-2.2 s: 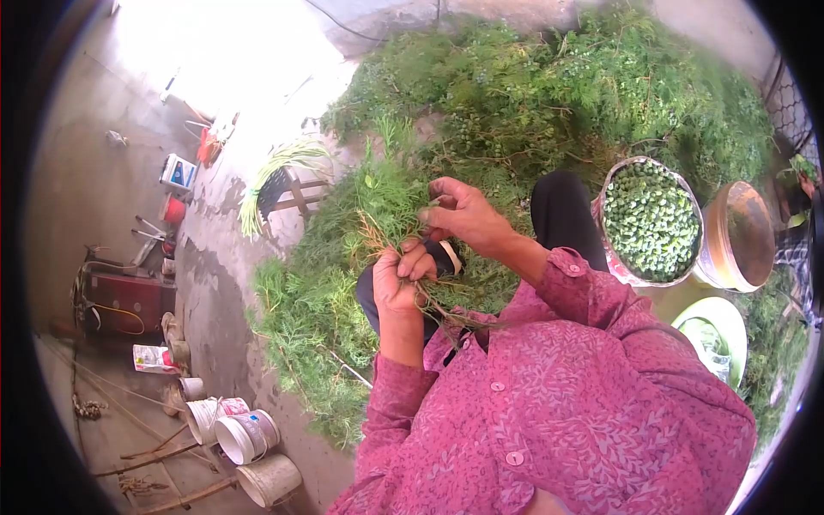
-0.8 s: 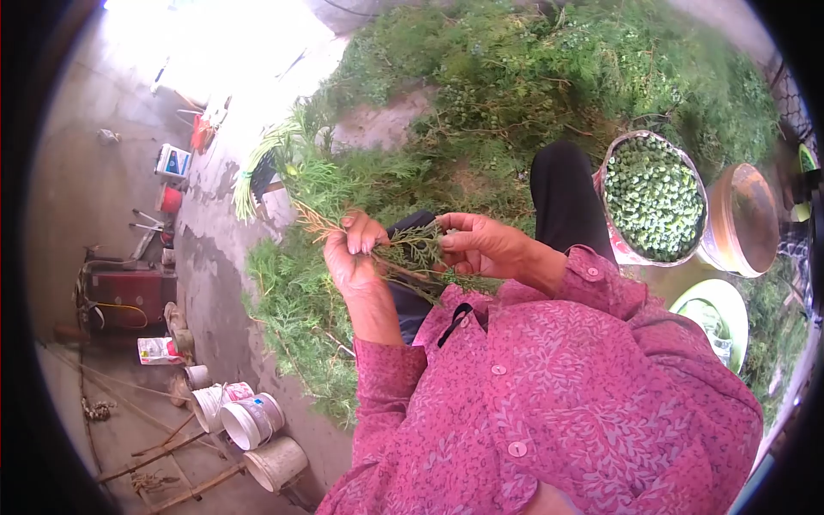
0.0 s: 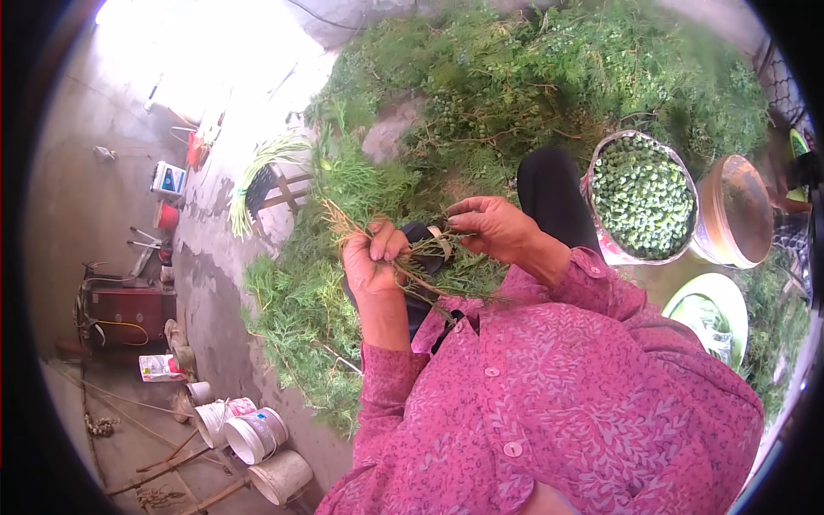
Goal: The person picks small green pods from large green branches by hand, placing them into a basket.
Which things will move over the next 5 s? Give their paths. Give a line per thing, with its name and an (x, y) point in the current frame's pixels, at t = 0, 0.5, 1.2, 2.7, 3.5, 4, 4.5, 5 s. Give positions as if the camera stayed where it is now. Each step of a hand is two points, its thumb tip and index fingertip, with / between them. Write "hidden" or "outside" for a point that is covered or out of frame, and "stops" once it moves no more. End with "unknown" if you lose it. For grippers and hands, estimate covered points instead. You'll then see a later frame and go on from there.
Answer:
leafy green cypress branch: (350, 216) (324, 219) (342, 215) (353, 218) (365, 217) (372, 213) (372, 212) (364, 221)
left hand: (366, 219)/(367, 226) (340, 236)/(342, 235) (356, 261)/(365, 265) (374, 225)/(359, 219) (379, 233)/(368, 230) (368, 227)/(373, 229) (377, 232)/(382, 233) (355, 234)/(360, 237)
right hand: (453, 222)/(449, 214) (593, 137)/(591, 127) (394, 201)/(381, 180) (390, 226)/(391, 235) (383, 235)/(390, 225) (425, 205)/(425, 203) (388, 219)/(390, 206) (444, 192)/(439, 201)

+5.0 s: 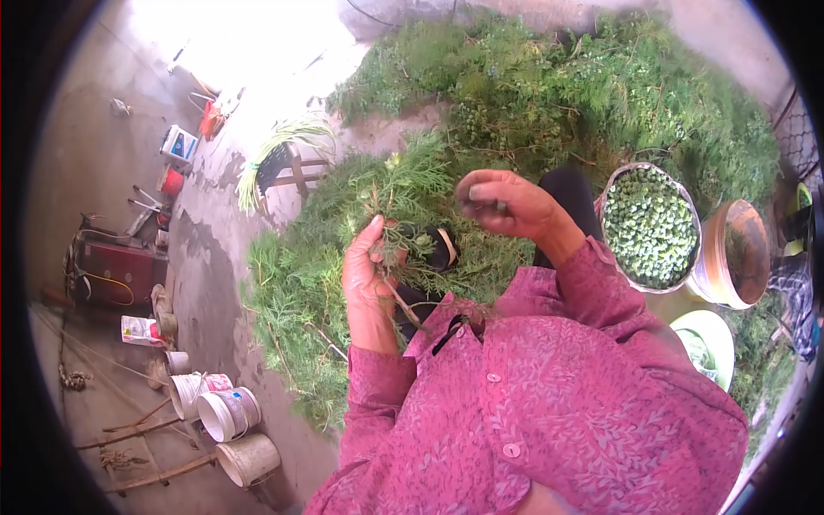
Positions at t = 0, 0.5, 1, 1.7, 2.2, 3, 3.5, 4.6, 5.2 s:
leafy green cypress branch: (391, 206) (408, 203) (409, 199) (416, 197) (454, 204) (458, 209) (435, 215) (441, 206) (480, 195)
left hand: (380, 218)/(384, 221) (403, 220)/(400, 220) (407, 221)/(393, 219) (424, 223)/(408, 219) (458, 231)/(445, 210) (468, 237)/(458, 211) (448, 245)/(438, 222) (454, 251)/(446, 223) (458, 212)/(449, 200)
right hand: (478, 189)/(472, 196) (442, 213)/(440, 218) (457, 187)/(451, 182) (438, 193)/(447, 193) (511, 189)/(509, 213) (664, 205)/(672, 194) (483, 218)/(480, 195) (477, 215)/(487, 213) (678, 218)/(680, 215)

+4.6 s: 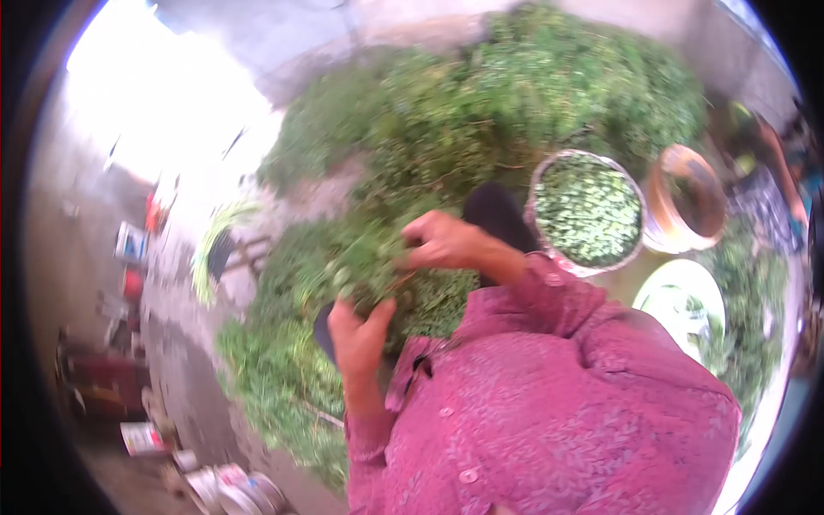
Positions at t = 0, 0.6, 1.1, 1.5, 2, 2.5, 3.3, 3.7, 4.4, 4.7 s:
leafy green cypress branch: (366, 264) (400, 243) (407, 210) (377, 226) (355, 257) (362, 271) (359, 273) (367, 278) (358, 282) (357, 281)
left hand: (389, 302)/(375, 278) (382, 265)/(372, 257) (397, 222)/(390, 210) (386, 251)/(371, 233) (382, 279)/(373, 263) (382, 293)/(375, 279) (379, 296)/(374, 284) (385, 302)/(381, 287) (380, 303)/(375, 289) (377, 301)/(373, 287)
right hand: (402, 262)/(413, 256) (609, 192)/(611, 189) (549, 198)/(543, 196) (469, 229)/(462, 219) (390, 260)/(390, 246) (394, 209)/(388, 207) (386, 280)/(385, 272) (408, 261)/(403, 253) (388, 281)/(391, 276) (384, 279)/(388, 271)

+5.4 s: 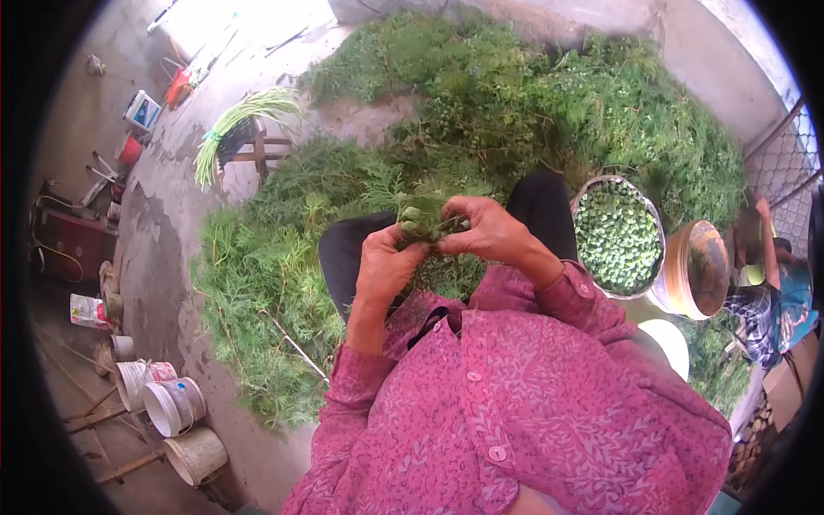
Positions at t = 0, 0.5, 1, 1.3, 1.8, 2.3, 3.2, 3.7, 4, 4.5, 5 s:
leafy green cypress branch: (415, 216) (418, 217) (423, 215) (420, 203) (404, 181) (399, 166) (324, 209) (352, 198) (347, 196) (350, 201) (370, 208)
left hand: (426, 244)/(431, 231) (432, 244)/(438, 235) (424, 239)/(426, 225) (401, 225)/(397, 208) (387, 188)/(388, 180) (444, 195)/(444, 177) (373, 201)/(380, 193) (403, 212)/(400, 206) (388, 224)/(378, 210) (392, 232)/(380, 226) (410, 251)/(402, 245)
right hand: (442, 248)/(438, 224) (431, 240)/(424, 229) (488, 215)/(469, 210) (603, 177)/(592, 171) (616, 196)/(618, 188) (432, 195)/(432, 174) (431, 217)/(426, 213) (430, 210)/(422, 198) (453, 226)/(453, 221) (430, 223)/(432, 231) (429, 209)/(419, 197)

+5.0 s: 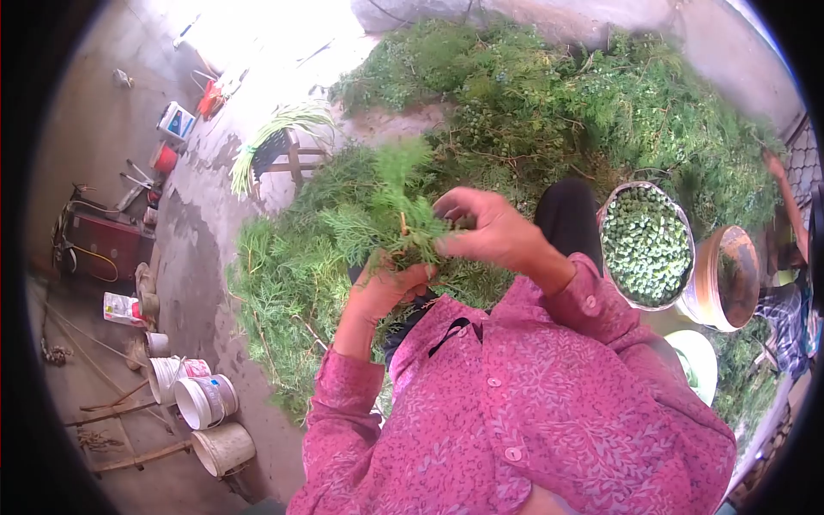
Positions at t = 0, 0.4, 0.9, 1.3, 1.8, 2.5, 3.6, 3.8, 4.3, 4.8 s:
leafy green cypress branch: (391, 224) (387, 234) (357, 266) hidden hidden hidden hidden hidden hidden hidden
small cypress sprig with pods: hidden hidden hidden hidden hidden hidden (449, 106) (417, 109) (443, 93) (449, 91)
left hand: (430, 265)/(423, 259) (404, 269)/(400, 260) (324, 262)/(320, 241) (261, 283)/(240, 260) (452, 188)/(441, 173) (434, 166)/(429, 147) (439, 104)/(444, 109) (411, 103)/(419, 103) (442, 95)/(448, 98) (448, 96)/(451, 98)
right hand: (444, 227)/(435, 215) (488, 253)/(478, 259) (680, 211)/(687, 205) (663, 209)/(670, 205) (541, 160)/(542, 157) (472, 198)/(475, 191) (476, 115)/(473, 112) (450, 138)/(446, 134) (467, 90)/(467, 89) (496, 77)/(498, 77)

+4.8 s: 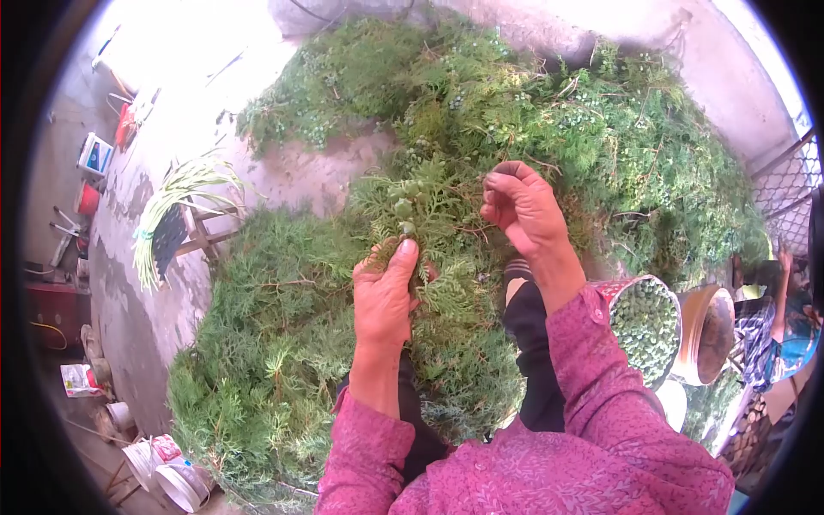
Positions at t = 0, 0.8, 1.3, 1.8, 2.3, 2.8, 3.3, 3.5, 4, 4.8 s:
small cypress sprig with pods: (409, 225) (432, 237) (428, 243) (431, 259) (389, 281) (398, 260) (408, 263) (408, 257) (405, 248) hidden
handful of small green pods: hidden hidden hidden hidden hidden hidden hidden (472, 207) (445, 220) (529, 216)
left hand: (410, 241)/(414, 240) (431, 264)/(431, 261) (419, 271)/(421, 263) (425, 277)/(423, 275) (382, 295)/(374, 279) (393, 279)/(392, 270) (402, 271)/(399, 266) (409, 266)/(405, 264) (417, 254)/(420, 258) (285, 279)/(258, 264)
right hand: (493, 176)/(495, 172) (466, 197)/(452, 209) (455, 222)/(445, 218) (456, 245)/(449, 224) (505, 213)/(499, 206) (438, 246)/(424, 239) (475, 203)/(466, 195) (472, 200)/(459, 188) (414, 245)/(433, 216) (528, 201)/(527, 198)

